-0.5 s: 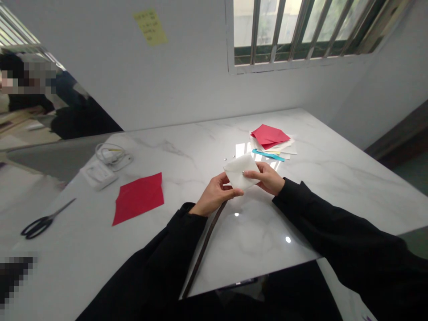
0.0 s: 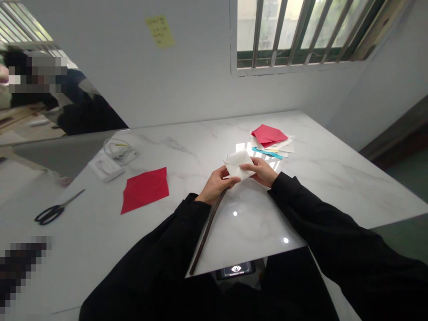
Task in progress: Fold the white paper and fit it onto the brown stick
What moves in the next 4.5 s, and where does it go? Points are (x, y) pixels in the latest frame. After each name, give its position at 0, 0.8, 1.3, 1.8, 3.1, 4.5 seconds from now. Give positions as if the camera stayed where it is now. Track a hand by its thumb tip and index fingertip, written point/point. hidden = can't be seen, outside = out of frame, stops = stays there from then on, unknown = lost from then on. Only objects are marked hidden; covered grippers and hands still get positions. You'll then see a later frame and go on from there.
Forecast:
white paper: (239, 166) (233, 162) (233, 164) (238, 159) (213, 145) (233, 146)
brown stick: (207, 227) (206, 222) (205, 222) (207, 210) (232, 198) (217, 197)
small metal thumbtack: hidden hidden hidden hidden (214, 146) (233, 147)
left hand: (244, 180)/(240, 168) (236, 172)/(232, 163) (236, 169)/(233, 165) (229, 164)/(230, 176) (220, 159)/(218, 164) (229, 170)/(232, 172)
right hand: (240, 167)/(237, 163) (234, 163)/(231, 162) (234, 162)/(232, 162) (238, 158)/(236, 159) (226, 194)/(229, 195) (249, 145)/(250, 168)

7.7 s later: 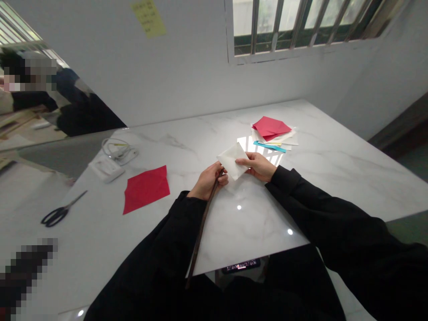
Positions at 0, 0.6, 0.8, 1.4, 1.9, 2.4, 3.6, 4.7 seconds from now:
brown stick: (202, 226) (206, 228) (206, 228) (205, 229) (206, 228) (207, 228) (209, 228) (212, 228)
right hand: (235, 161)/(235, 160) (233, 165)/(235, 159) (233, 165)/(235, 159) (233, 164)/(235, 159) (234, 163)/(236, 149) (235, 163)/(233, 160) (232, 167)/(233, 164) (233, 165)/(233, 166)

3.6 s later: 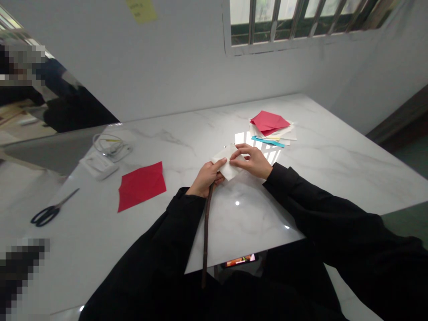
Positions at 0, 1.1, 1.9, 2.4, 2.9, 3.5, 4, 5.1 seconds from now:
white paper: (227, 162) (228, 161) (226, 158) (221, 155) (224, 157) (226, 158) (226, 161) (226, 153)
brown stick: (206, 225) (209, 225) (213, 226) (221, 222) (214, 223) (215, 224) (211, 226) (208, 230)
small metal thumbtack: (229, 160) (230, 159) (238, 147) (244, 149) (241, 147) (237, 143) stops
left hand: (231, 158)/(225, 166) (232, 159)/(226, 166) (228, 158)/(220, 165) (220, 154)/(213, 161) (228, 158)/(219, 162) (224, 160)/(212, 147) (223, 163)/(218, 154) (221, 152)/(213, 167)
right hand: (230, 162)/(230, 160) (230, 160)/(231, 161) (239, 146)/(240, 147) (245, 148)/(245, 149) (231, 161)/(231, 138) (229, 159)/(227, 152) (231, 153)/(232, 160) (237, 154)/(235, 148)

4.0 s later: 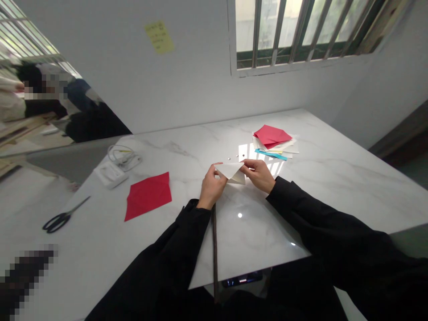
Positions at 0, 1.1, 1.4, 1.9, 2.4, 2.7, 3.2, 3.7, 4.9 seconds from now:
white paper: (231, 172) (232, 165) (225, 164) (232, 170) (220, 158) (212, 159) (215, 163) (104, 163) (137, 198)
brown stick: (215, 238) (213, 242) (216, 239) (214, 242) (218, 237) (222, 234) (239, 225) (237, 208) (233, 200)
left hand: (228, 174)/(224, 165) (227, 163)/(218, 178) (223, 162)/(219, 169) (233, 166)/(230, 171) (214, 156)/(213, 169) (206, 155)/(209, 167) (202, 161)/(207, 164) (131, 190)/(128, 164) (196, 196)/(201, 189)
right hand: (237, 165)/(237, 171) (242, 166)/(240, 159) (241, 164)/(244, 151) (233, 172)/(233, 161) (243, 159)/(245, 156) (235, 163)/(235, 170) (217, 201)/(226, 203) (221, 189)/(226, 192) (227, 183)/(223, 182)

